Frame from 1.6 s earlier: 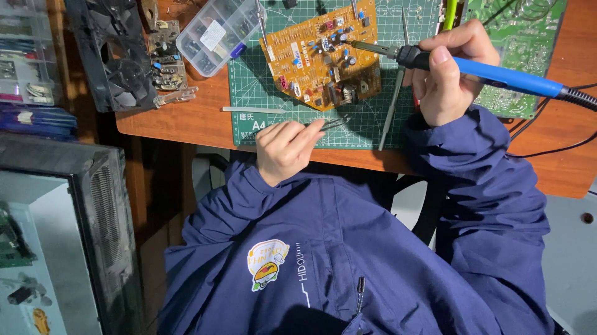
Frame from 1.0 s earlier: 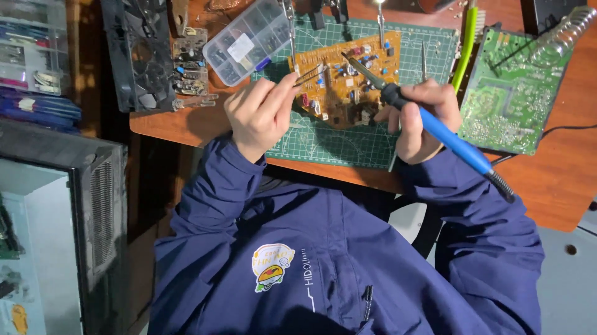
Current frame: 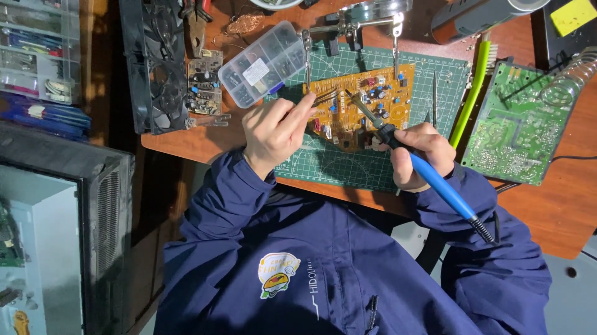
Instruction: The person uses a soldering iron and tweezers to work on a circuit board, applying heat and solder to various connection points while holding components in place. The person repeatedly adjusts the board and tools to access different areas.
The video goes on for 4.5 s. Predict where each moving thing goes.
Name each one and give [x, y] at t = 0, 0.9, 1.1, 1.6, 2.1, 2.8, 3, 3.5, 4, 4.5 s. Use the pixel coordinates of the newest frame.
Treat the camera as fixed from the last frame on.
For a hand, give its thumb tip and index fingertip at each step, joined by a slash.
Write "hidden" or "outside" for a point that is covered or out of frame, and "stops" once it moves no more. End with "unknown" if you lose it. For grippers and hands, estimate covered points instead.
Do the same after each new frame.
blue-handled soldering iron: [420, 166] [417, 165] [416, 165] [415, 165] [412, 167] [412, 168] [411, 168] [407, 169] stops
right hand: [401, 147]/[400, 135] [392, 142]/[391, 133] [394, 143]/[393, 131] [394, 144]/[393, 134] [393, 147]/[392, 138] [392, 150]/[391, 140] [389, 150]/[389, 139] [388, 151]/[387, 141] stops

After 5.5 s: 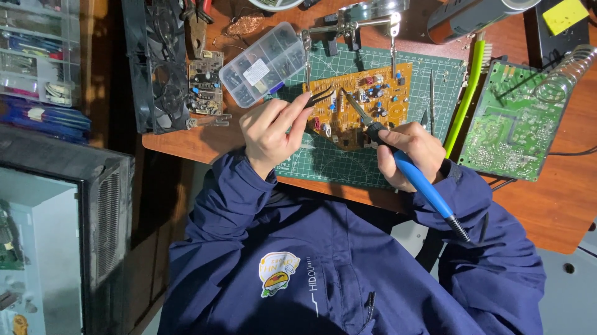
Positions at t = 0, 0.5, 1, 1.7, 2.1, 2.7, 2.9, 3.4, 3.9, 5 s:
blue-handled soldering iron: [406, 165] [405, 164] [402, 166] [402, 165] [400, 167] [394, 165] [394, 164] [417, 176] [502, 179] [468, 198]
black curved tweezers: [315, 98] [313, 99] [312, 99] [313, 99] [309, 97] [310, 100] [310, 100] [301, 100] [338, 141] [359, 168]
left hand: [308, 106]/[309, 95] [305, 108]/[305, 98] [303, 109]/[304, 97] [304, 110]/[305, 100] [300, 108]/[302, 95] [303, 109]/[305, 96] [304, 109]/[306, 96] [299, 106]/[301, 94] [333, 143]/[334, 130] [352, 171]/[356, 163]
right hand: [385, 148]/[383, 136] [385, 148]/[383, 136] [382, 148]/[378, 136] [383, 151]/[380, 139] [380, 153]/[377, 140] [371, 150]/[369, 139] [372, 150]/[370, 138] [393, 158]/[392, 143] [486, 157]/[476, 143] [456, 178]/[449, 164]

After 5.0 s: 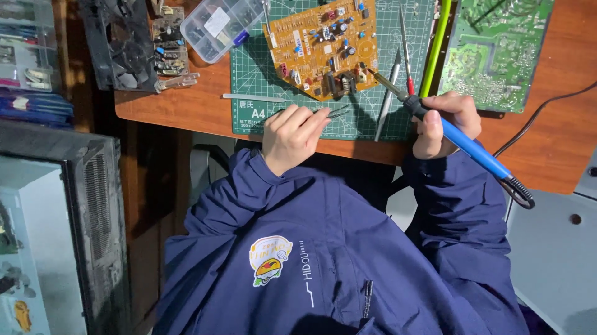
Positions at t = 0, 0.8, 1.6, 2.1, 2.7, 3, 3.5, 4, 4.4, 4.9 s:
blue-handled soldering iron: [448, 130] [433, 116] [388, 90] [388, 93] [388, 95] [387, 95] [386, 97] [383, 97] stops
black curved tweezers: [333, 114] [293, 80] [276, 26] [279, 25] [280, 23] [278, 23] stops
left hand: [326, 118]/[329, 110] [283, 79]/[284, 69] [271, 37]/[271, 26] [272, 37]/[273, 27] [272, 34]/[274, 25] [270, 35]/[273, 23] [268, 34]/[272, 22] [267, 35]/[271, 24] [268, 35]/[269, 22] [265, 33]/[266, 23]
right hand: [432, 110]/[426, 99] [412, 96]/[408, 85] [372, 72]/[368, 62] [371, 75]/[368, 65] [369, 75]/[366, 66] [368, 75]/[365, 66] [365, 79]/[363, 68] [364, 80]/[361, 70] [360, 82]/[359, 71] [359, 80]/[356, 67]

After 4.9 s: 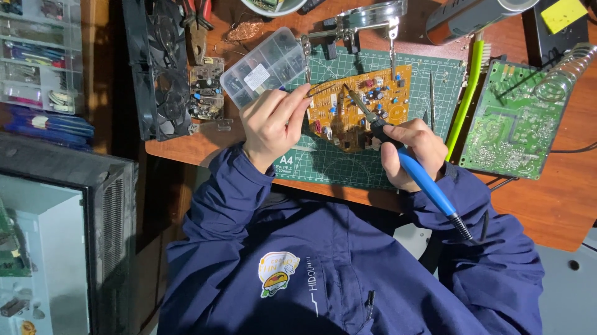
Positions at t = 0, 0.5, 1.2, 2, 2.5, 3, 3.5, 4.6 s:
blue-handled soldering iron: [409, 163] [412, 164] [409, 165] [407, 166] [405, 165] [407, 165] [449, 181] [496, 173]
black curved tweezers: [316, 90] [323, 90] [319, 90] [318, 89] [317, 90] [317, 90] [317, 98] [357, 166]
left hand: [307, 99]/[308, 89] [314, 99]/[316, 90] [310, 99]/[311, 89] [307, 99]/[309, 88] [307, 100]/[310, 89] [306, 100]/[310, 89] [309, 108]/[313, 96] [353, 168]/[352, 162]
right hand: [390, 144]/[387, 130] [394, 145]/[392, 132] [389, 147]/[387, 133] [387, 148]/[384, 135] [388, 147]/[386, 132] [389, 146]/[385, 133] [433, 160]/[431, 141] [483, 153]/[470, 143]

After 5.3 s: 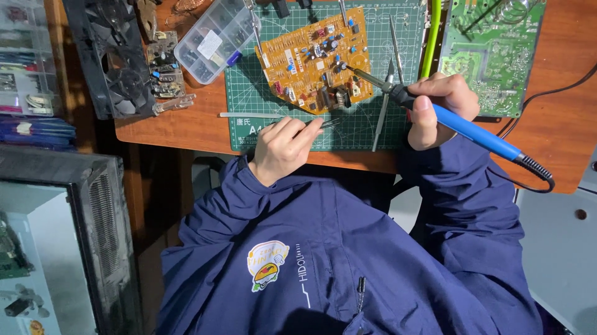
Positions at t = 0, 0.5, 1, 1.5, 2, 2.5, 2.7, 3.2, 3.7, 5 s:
blue-handled soldering iron: [443, 115] [422, 101] [384, 100] [381, 107] [379, 105] [383, 103] [381, 102] [373, 109] [371, 109] [369, 115]
black curved tweezers: [326, 124] [285, 84] [269, 43] [273, 44] [273, 45] [272, 45] [270, 45] [269, 44] stops
left hand: [318, 126]/[324, 118] [277, 83]/[280, 72] [262, 53]/[266, 43] [266, 55]/[267, 42] [266, 56]/[267, 44] [264, 55]/[266, 43] [261, 55]/[262, 44] stops
right hand: [423, 92]/[415, 88] [402, 81]/[395, 69] [363, 84]/[360, 69] [358, 89]/[356, 77] [356, 86]/[354, 74] [358, 80]/[354, 70] [354, 82]/[352, 72] [350, 92]/[348, 81] [351, 93]/[347, 81] [348, 99]/[344, 86]

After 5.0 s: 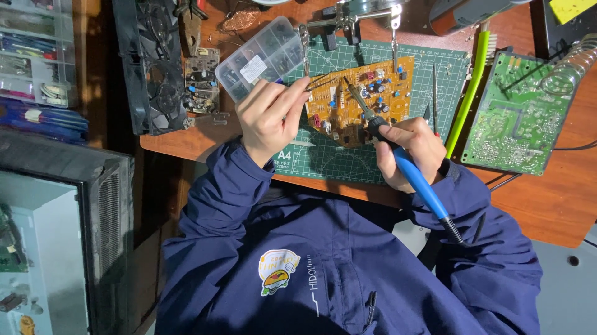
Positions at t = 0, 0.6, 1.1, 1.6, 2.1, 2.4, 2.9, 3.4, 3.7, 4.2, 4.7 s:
blue-handled soldering iron: [404, 161] [404, 161] [406, 160] [407, 161] [457, 182] [476, 195] [480, 181] [479, 183] [478, 180] [457, 156] [427, 158]
black curved tweezers: [315, 83] [315, 83] [315, 84] [314, 85] [319, 104] [349, 162] [361, 159] [363, 157] [352, 158] [317, 98] [319, 92]
left hand: [305, 92]/[309, 82] [304, 92]/[308, 82] [306, 93]/[308, 83] [306, 93]/[308, 83] [311, 117]/[313, 102] [344, 166]/[349, 158] [356, 163]/[359, 156] [356, 160]/[363, 154] [339, 157]/[347, 149] [310, 106]/[314, 95] [311, 101]/[315, 88]
right hand: [385, 143]/[383, 128] [386, 143]/[384, 130] [388, 141]/[384, 128] [389, 142]/[385, 128] [440, 159]/[433, 142] [476, 175]/[466, 157] [474, 164]/[460, 150] [471, 165]/[460, 152] [470, 161]/[458, 148] [437, 135]/[424, 119] [408, 137]/[404, 123]

